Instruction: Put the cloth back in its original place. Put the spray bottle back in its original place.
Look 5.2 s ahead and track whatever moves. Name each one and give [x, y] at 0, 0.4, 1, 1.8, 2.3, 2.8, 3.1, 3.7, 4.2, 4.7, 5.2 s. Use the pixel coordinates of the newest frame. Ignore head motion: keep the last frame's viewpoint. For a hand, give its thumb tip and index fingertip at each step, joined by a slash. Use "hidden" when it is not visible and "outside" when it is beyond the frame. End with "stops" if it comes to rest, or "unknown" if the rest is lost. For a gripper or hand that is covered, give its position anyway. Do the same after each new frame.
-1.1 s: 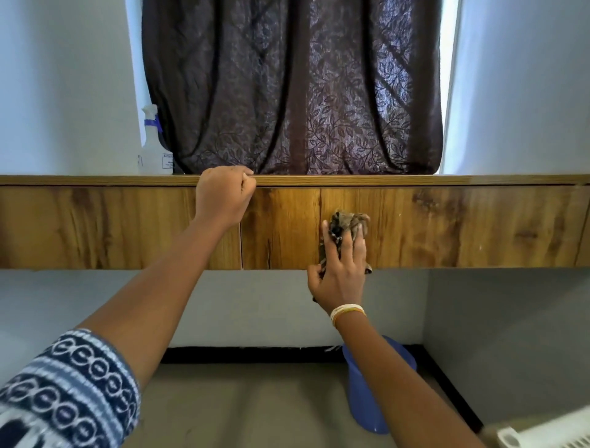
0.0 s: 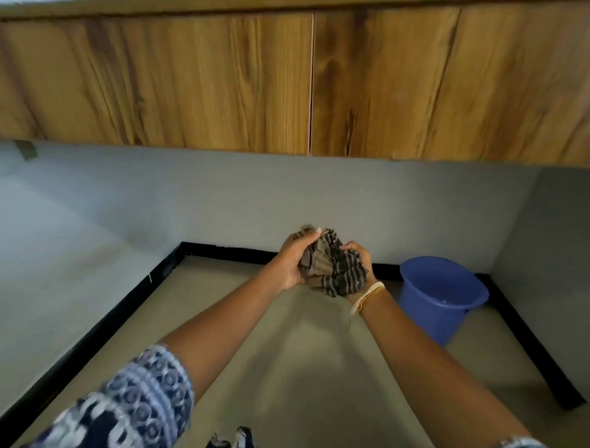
brown and black striped cloth: [330, 265] [310, 262] [298, 225] [572, 97] outside outside outside outside stops
left hand: [321, 234]/[327, 240] [303, 243]/[303, 251] [265, 192]/[262, 220] [536, 16]/[477, 74] outside outside outside outside outside outside [165, 0]/[157, 4]
right hand: [338, 248]/[320, 248] [321, 247]/[302, 249] [332, 168]/[296, 199] outside/[585, 95] outside outside outside outside outside outside outside

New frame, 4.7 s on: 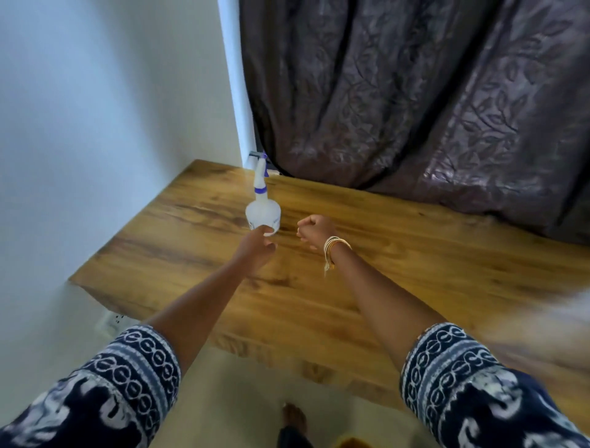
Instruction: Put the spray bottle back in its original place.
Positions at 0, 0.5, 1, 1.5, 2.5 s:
white spray bottle with blue trigger: [263, 204] [262, 214] [315, 249] [450, 375] outside
left hand: [272, 246]/[269, 233] [249, 230]/[240, 216] [278, 271]/[272, 249] [407, 397]/[400, 356] outside
right hand: [300, 230]/[297, 228] [249, 197]/[259, 196] [307, 234]/[315, 226] [481, 386]/[489, 380] outside

